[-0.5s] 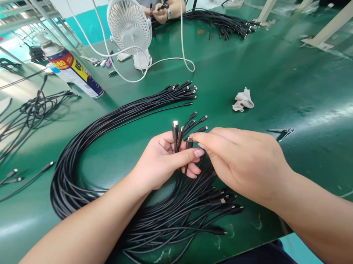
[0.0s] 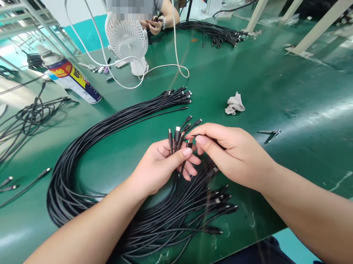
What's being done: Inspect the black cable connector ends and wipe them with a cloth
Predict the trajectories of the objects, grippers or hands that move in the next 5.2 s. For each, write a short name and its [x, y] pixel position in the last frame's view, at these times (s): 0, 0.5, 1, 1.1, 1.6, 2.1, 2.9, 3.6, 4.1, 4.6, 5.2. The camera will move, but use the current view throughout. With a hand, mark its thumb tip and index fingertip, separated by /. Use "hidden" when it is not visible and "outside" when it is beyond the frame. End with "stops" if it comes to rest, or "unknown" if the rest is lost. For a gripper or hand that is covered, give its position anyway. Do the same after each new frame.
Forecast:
left hand: [197, 149]/[197, 151] [200, 151]/[200, 160] [193, 144]/[190, 146] [196, 149]/[188, 149] [191, 142]/[194, 163] [197, 151]/[207, 162] [195, 150]/[201, 157] [194, 149]/[201, 155] [196, 150]/[187, 150] [191, 143]/[194, 147] [193, 143]/[195, 151]
right hand: [197, 139]/[189, 148] [192, 140]/[191, 150] [197, 138]/[202, 147] [197, 140]/[202, 148] [196, 134]/[202, 143] [194, 137]/[198, 146] [209, 130]/[197, 130] [206, 147]/[194, 149] [202, 148]/[192, 149] [201, 143]/[189, 141] [200, 146]/[191, 145]

